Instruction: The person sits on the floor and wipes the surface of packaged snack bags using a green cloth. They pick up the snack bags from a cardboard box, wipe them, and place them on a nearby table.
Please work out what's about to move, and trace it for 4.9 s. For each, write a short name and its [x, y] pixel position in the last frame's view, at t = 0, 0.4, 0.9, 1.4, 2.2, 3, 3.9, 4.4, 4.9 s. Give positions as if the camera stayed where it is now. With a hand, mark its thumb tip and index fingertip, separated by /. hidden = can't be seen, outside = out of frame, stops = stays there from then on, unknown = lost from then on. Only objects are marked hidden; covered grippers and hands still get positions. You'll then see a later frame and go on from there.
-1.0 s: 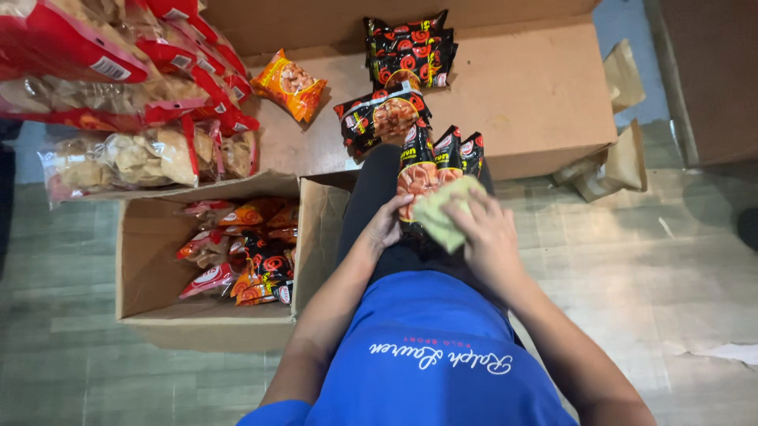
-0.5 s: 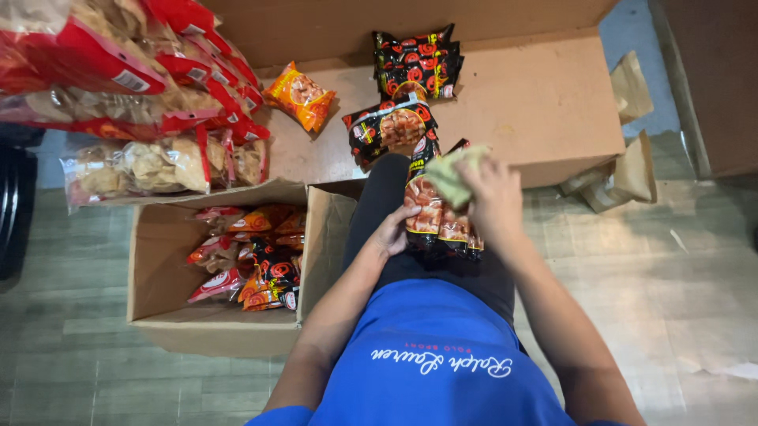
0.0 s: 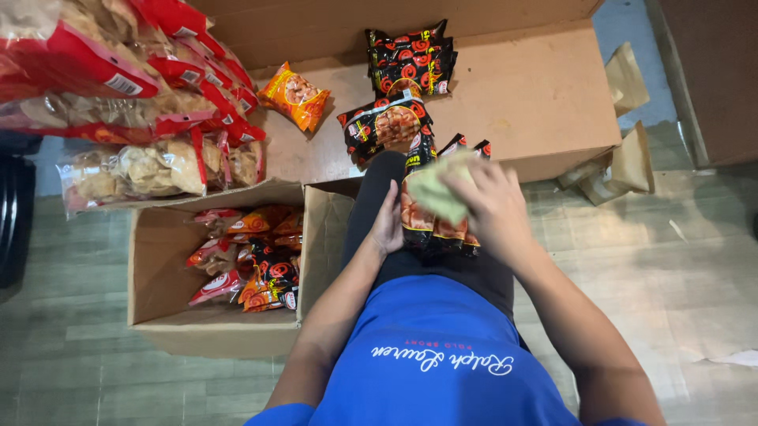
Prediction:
green cloth: [438, 189] [414, 223] [478, 187] [529, 198] [487, 144] [468, 187] [472, 196] [439, 173] [462, 172]
bundle of black snack bags: [444, 199] [445, 195] [441, 196] [436, 198] [411, 198] [411, 184] [433, 197] stops
left hand: [401, 183]/[437, 193] [395, 183]/[436, 194] [416, 192]/[436, 199] [397, 188]/[420, 198] [378, 191]/[395, 198] [390, 187]/[405, 188] [411, 186]/[442, 185] [434, 207]/[424, 168] [428, 204]/[425, 170]
right hand: [467, 201]/[439, 183] [420, 239]/[401, 235] [492, 207]/[481, 176] [530, 217]/[542, 184] [488, 159]/[499, 131] [477, 210]/[484, 172] [483, 227]/[482, 186] [438, 197]/[424, 184] [485, 198]/[461, 172]

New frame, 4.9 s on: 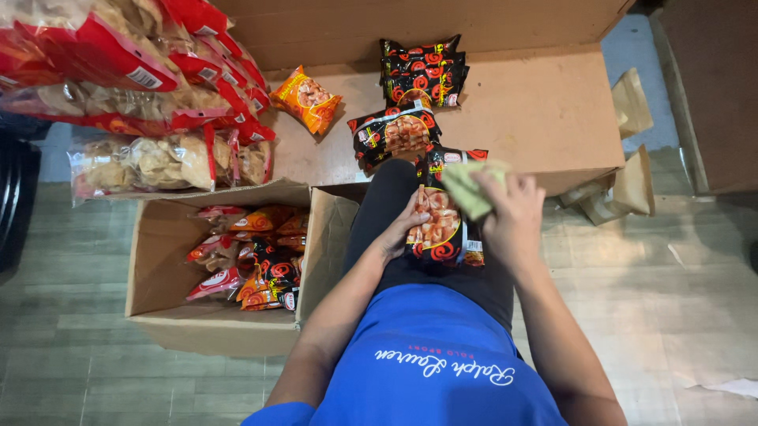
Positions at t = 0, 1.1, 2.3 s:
green cloth: [473, 185] [478, 151] [460, 255]
right hand: [493, 211]/[472, 184] [490, 169]/[473, 146] [475, 282]/[449, 263]

